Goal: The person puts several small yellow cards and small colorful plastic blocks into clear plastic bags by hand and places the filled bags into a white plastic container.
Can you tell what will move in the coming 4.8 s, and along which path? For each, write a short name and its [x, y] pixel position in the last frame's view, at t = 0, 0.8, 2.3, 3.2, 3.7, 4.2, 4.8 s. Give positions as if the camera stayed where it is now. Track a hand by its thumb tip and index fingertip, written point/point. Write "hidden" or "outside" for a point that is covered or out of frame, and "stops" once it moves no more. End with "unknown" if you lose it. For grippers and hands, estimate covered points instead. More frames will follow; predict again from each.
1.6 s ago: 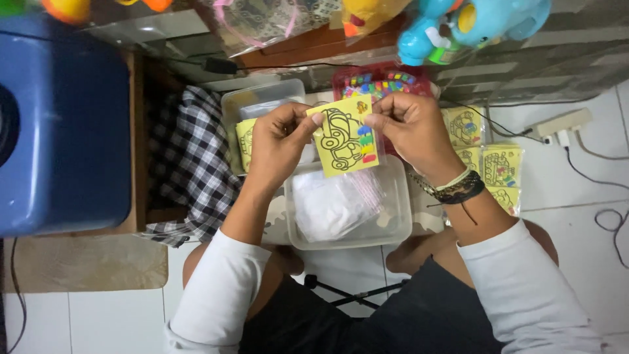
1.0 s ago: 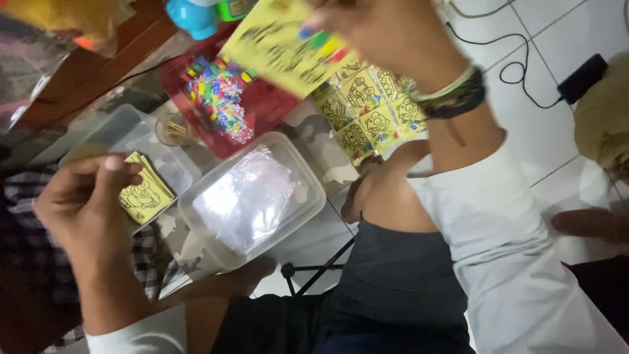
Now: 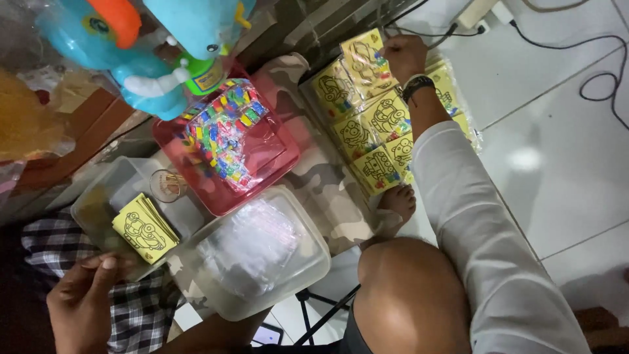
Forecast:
small clear plastic bag: hidden hidden [219, 264] [105, 302] [113, 289] outside outside
left hand: [112, 260]/[117, 259] [216, 260]/[214, 247] [217, 266]/[209, 243] [137, 298]/[140, 290] [136, 293]/[130, 290] outside outside
right hand: [391, 48]/[379, 51] [310, 36]/[334, 38] [223, 256]/[222, 257] [82, 296]/[60, 285] [120, 294]/[122, 293] [137, 233]/[124, 215] [145, 233]/[130, 205]

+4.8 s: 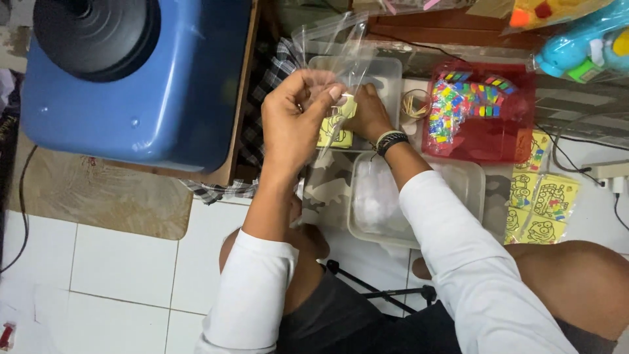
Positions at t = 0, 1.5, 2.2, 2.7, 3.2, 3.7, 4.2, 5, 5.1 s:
yellow card with car drawing: [336, 123] [336, 123] [342, 116] [535, 53] [564, 71] [529, 78] [484, 102] [476, 138] [470, 131]
small clear plastic bag: [334, 64] [337, 64] [336, 62] [398, 100] [487, 154] [468, 141] [467, 123] [488, 123] [489, 112]
left hand: [342, 89]/[340, 75] [342, 86]/[341, 75] [346, 84]/[341, 71] [405, 103]/[399, 97] [483, 147]/[485, 136] [452, 138]/[466, 116] [449, 128]/[455, 116] [484, 143]/[490, 125] [471, 135]/[474, 121]
right hand: [341, 124]/[351, 96] [332, 140]/[354, 96] [352, 118]/[357, 80] [540, 85]/[622, 14] [571, 92]/[628, 46] [580, 73]/[580, 52] [527, 92]/[543, 81] [511, 113]/[516, 106] [508, 120]/[517, 113]

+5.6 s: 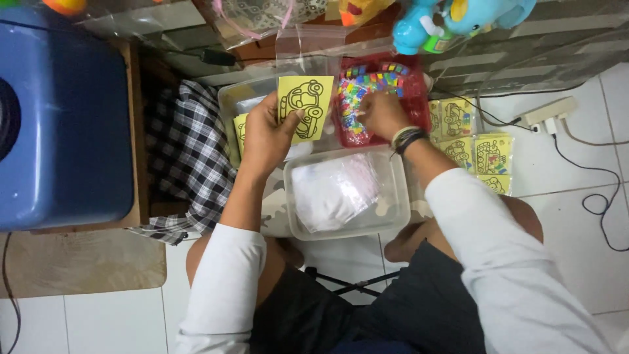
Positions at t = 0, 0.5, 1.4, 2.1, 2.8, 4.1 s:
yellow card with car drawing: [304, 108] [295, 106] [335, 113] [327, 110] [270, 88] [275, 86]
small clear plastic bag: [307, 87] [295, 83] [340, 102] [331, 94] [266, 71] [271, 67]
strip of small colorful blocks: hidden hidden [373, 74] [336, 117] [291, 96] [295, 97]
left hand: [306, 109]/[305, 99] [292, 109]/[291, 94] [330, 119]/[333, 106] [330, 113]/[327, 105] [272, 93]/[264, 75] [273, 92]/[270, 79]
right hand: [359, 119]/[363, 112] [372, 113]/[369, 111] [357, 80]/[352, 68] [345, 74]/[346, 72] [326, 104]/[329, 96] [319, 109]/[326, 91]

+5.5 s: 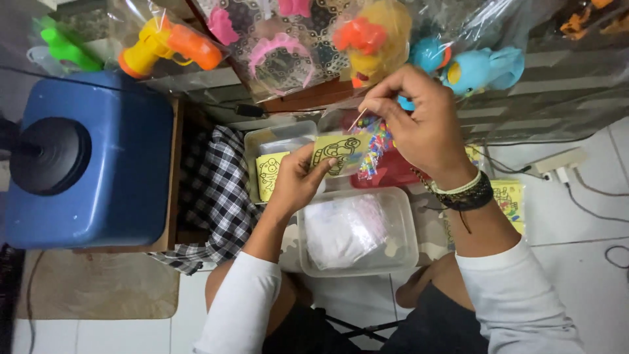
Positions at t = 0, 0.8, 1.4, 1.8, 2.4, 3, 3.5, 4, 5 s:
yellow card with car drawing: [340, 154] [347, 159] [343, 158] [340, 158] [344, 170] [352, 170] [348, 171] [342, 163] [350, 166]
small clear plastic bag: [344, 145] [349, 147] [344, 147] [342, 146] [344, 159] [351, 156] [349, 155] [341, 150] [350, 164]
strip of small colorful blocks: [354, 158] [361, 167] [359, 167] [355, 169] [358, 177] [368, 176] [363, 178] [356, 171] [367, 170]
left hand: [334, 160]/[338, 150] [348, 160]/[348, 154] [348, 157]/[343, 155] [344, 154]/[340, 153] [341, 149]/[343, 145] [332, 145]/[330, 128] [323, 143]/[302, 110] [337, 148]/[337, 135] [336, 161]/[333, 152]
right hand: [368, 99]/[371, 104] [352, 128]/[358, 126] [343, 138]/[351, 136] [351, 120]/[366, 106] [359, 149]/[359, 144] [364, 136]/[364, 144] [368, 132]/[365, 126] [369, 133]/[377, 100] [363, 143]/[366, 143]

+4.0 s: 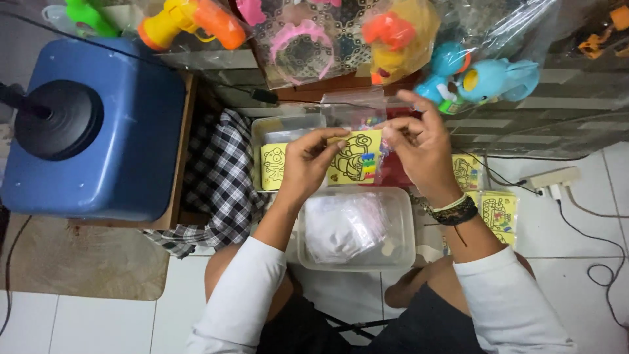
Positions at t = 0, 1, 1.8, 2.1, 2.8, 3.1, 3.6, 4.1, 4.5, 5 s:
yellow card with car drawing: [354, 157] [360, 162] [363, 147] [431, 142] [513, 213] [501, 244] [494, 246] [495, 244] stops
small clear plastic bag: [354, 144] [361, 160] [364, 147] [432, 143] [513, 213] [501, 244] [494, 246] [495, 244] stops
strip of small colorful blocks: [369, 166] [376, 167] [381, 153] [445, 150] [518, 227] [506, 258] hidden hidden hidden hidden
left hand: [351, 142]/[353, 128] [347, 155]/[344, 146] [345, 139]/[339, 139] [331, 143]/[330, 139] [314, 150]/[314, 153] [303, 150]/[302, 156] [338, 212]/[337, 202] [340, 231]/[344, 217] [340, 211]/[343, 193] [344, 215]/[342, 204]
right hand: [385, 129]/[397, 98] [376, 140]/[379, 140] [382, 139]/[385, 137] [445, 131]/[448, 138] [523, 217]/[523, 219] [511, 244]/[509, 244] [509, 234]/[516, 232] [457, 155]/[456, 144] [363, 209]/[364, 190] [372, 197]/[371, 195]

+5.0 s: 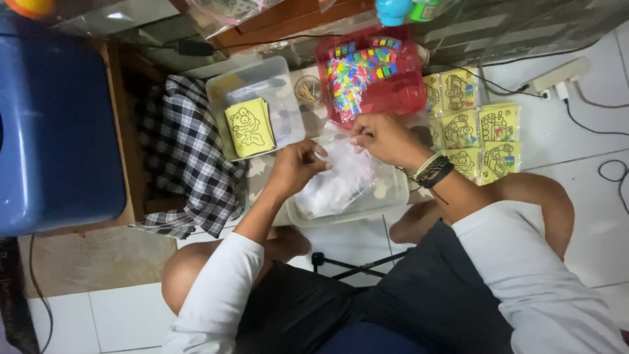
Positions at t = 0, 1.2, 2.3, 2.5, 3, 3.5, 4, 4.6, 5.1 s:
small clear plastic bag: [340, 157] [359, 153] [337, 132] [315, 122] [209, 100] [189, 97] [192, 94] [290, 105] [327, 120]
yellow card with fish drawing: [250, 127] [250, 127] [250, 127] [250, 127] [250, 127] [250, 127] [251, 123] [348, 15] [348, 45]
left hand: [328, 168]/[324, 156] [347, 152]/[349, 137] [344, 141]/[337, 134] [310, 138]/[309, 128] [214, 113]/[205, 102] [194, 108]/[188, 99] [198, 104]/[192, 95] [293, 109]/[290, 106] [323, 116]/[325, 102]
right hand: [354, 142]/[352, 140] [360, 118]/[353, 120] [343, 126]/[342, 121] [333, 116]/[330, 108] [260, 116]/[262, 112] [241, 120]/[257, 103] [251, 113]/[250, 104] [378, 5]/[387, 15] [378, 28]/[386, 31]

